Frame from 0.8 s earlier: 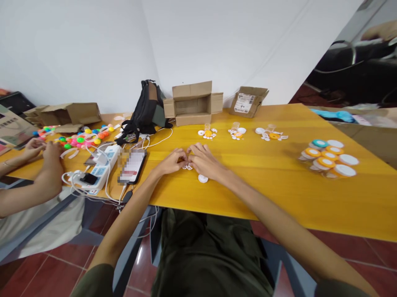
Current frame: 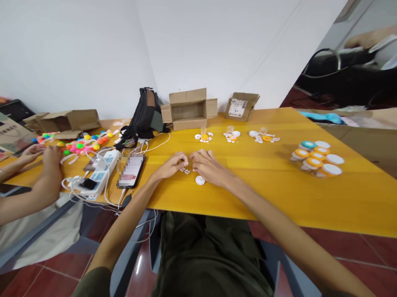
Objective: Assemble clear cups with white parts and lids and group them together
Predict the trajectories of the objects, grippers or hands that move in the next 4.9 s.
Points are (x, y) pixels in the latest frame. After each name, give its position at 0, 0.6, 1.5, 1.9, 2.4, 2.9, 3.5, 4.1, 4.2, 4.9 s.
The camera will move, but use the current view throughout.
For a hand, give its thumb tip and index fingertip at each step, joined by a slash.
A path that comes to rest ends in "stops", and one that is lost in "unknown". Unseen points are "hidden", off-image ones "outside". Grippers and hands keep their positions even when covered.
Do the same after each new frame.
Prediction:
left hand: (189, 163)/(184, 167) (198, 174)/(195, 177) (176, 166)/(181, 164) (181, 167)/(182, 169) (181, 167)/(180, 168) (181, 167)/(179, 168) (182, 167)/(181, 168) (181, 168)/(180, 170) (181, 169)/(181, 169) (190, 174)/(188, 175)
right hand: (193, 169)/(193, 173) (208, 174)/(206, 178) (211, 175)/(206, 179) (210, 175)/(206, 179) (210, 176)/(208, 181) (208, 177)/(207, 183) (202, 177)/(200, 183) (201, 185)/(197, 180) stops

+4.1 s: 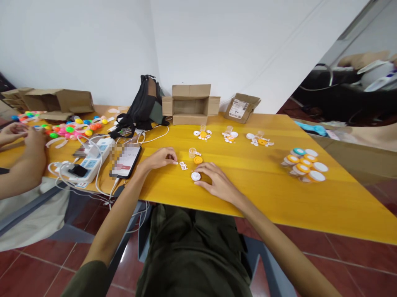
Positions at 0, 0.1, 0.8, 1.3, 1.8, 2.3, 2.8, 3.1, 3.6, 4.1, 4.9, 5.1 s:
left hand: (177, 163)/(175, 164) (177, 164)/(177, 164) (186, 169)/(184, 170) (196, 174)/(193, 177) (196, 173)/(194, 176) (195, 174)/(195, 177) (194, 174)/(195, 177) (194, 175)/(195, 177) (187, 171)/(192, 172) (192, 171)/(191, 175) (198, 173)/(197, 176) (197, 173)/(196, 176)

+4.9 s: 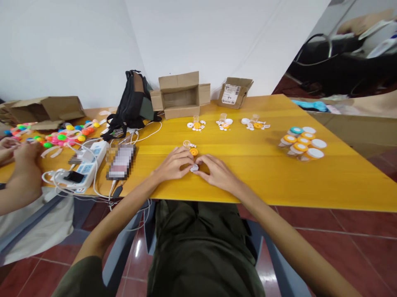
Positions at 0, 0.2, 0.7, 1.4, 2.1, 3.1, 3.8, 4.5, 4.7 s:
white round disc: (194, 167) (194, 168) (194, 167) (193, 167) (193, 167) (194, 166) (194, 166) (202, 159) (200, 162)
left hand: (194, 166)/(194, 168) (194, 166)/(193, 168) (188, 164)/(187, 166) stops
right hand: (195, 170)/(195, 168) (195, 170)/(195, 168) (196, 170)/(195, 168) (195, 170)/(195, 168) (195, 170)/(195, 168) (195, 169)/(194, 167) (196, 169)/(195, 167) (204, 163)/(204, 160) (202, 165)/(201, 163)

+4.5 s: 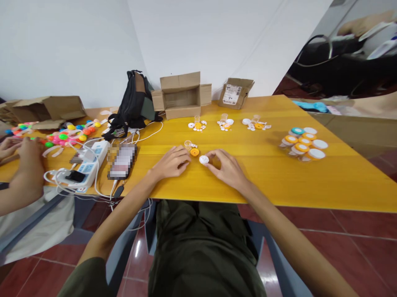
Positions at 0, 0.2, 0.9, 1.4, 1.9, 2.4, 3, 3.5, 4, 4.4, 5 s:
white round disc: (203, 159) (201, 162) (198, 168) stops
left hand: (187, 162)/(189, 164) (189, 163)/(191, 163) (195, 166)/(196, 168) (195, 165)/(197, 166) (196, 165)/(196, 168) (195, 168)/(195, 170) (197, 166)/(194, 167) (189, 158)/(190, 161) (192, 162)/(194, 165) (196, 162)/(197, 166) (198, 164)/(197, 167)
right hand: (205, 163)/(205, 160) (203, 165)/(202, 163) (200, 170)/(199, 168) stops

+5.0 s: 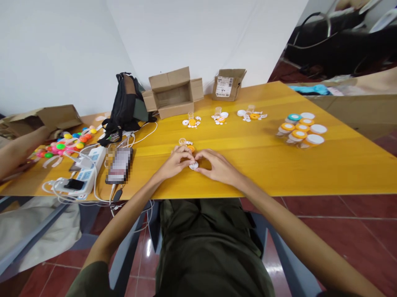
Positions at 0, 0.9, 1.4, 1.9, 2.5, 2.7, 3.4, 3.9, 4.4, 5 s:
orange round lid: (191, 148) (191, 148) (191, 148) (191, 148) (191, 148) (191, 148) (191, 148) (191, 150) (198, 151) (193, 161)
left hand: (195, 162)/(195, 165) (194, 160)/(195, 164) (195, 162)/(194, 164) (195, 163)/(194, 165) (194, 163)/(193, 165) (193, 163)/(193, 165) (194, 163)/(195, 166) (196, 174)/(193, 160) (195, 168)/(194, 164) (196, 168)/(194, 163)
right hand: (195, 168)/(194, 164) (195, 167)/(195, 163) (194, 167)/(194, 162) (194, 167)/(194, 162) (194, 166)/(194, 162) (194, 167)/(194, 162) (194, 167)/(194, 162) (196, 153)/(191, 152) (198, 154)/(201, 157) (196, 165)/(192, 168)

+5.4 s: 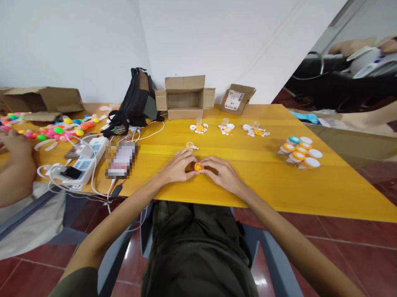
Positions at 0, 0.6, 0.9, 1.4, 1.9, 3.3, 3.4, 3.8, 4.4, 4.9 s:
white round disc: (198, 170) (200, 170) (200, 170) (200, 169) (201, 161) stops
orange round lid: (198, 167) (200, 166) (200, 167) (200, 165) (204, 162) (203, 161) (203, 162) (202, 161) (205, 160) (206, 161)
left hand: (198, 172)/(197, 168) (200, 173)/(198, 167) (200, 174)/(197, 168) (200, 171)/(197, 167) (204, 164)/(204, 160) (202, 167)/(207, 158) (202, 167)/(207, 158) (203, 168)/(205, 161) (202, 164)/(204, 154) (204, 167)/(206, 158)
right hand: (200, 170)/(195, 171) (200, 170)/(194, 168) (199, 170)/(195, 169) (198, 170)/(197, 167) (203, 167)/(202, 160) (203, 166)/(200, 159) (203, 166)/(200, 160) (200, 166)/(199, 162) (205, 161)/(201, 158) (208, 159)/(200, 159)

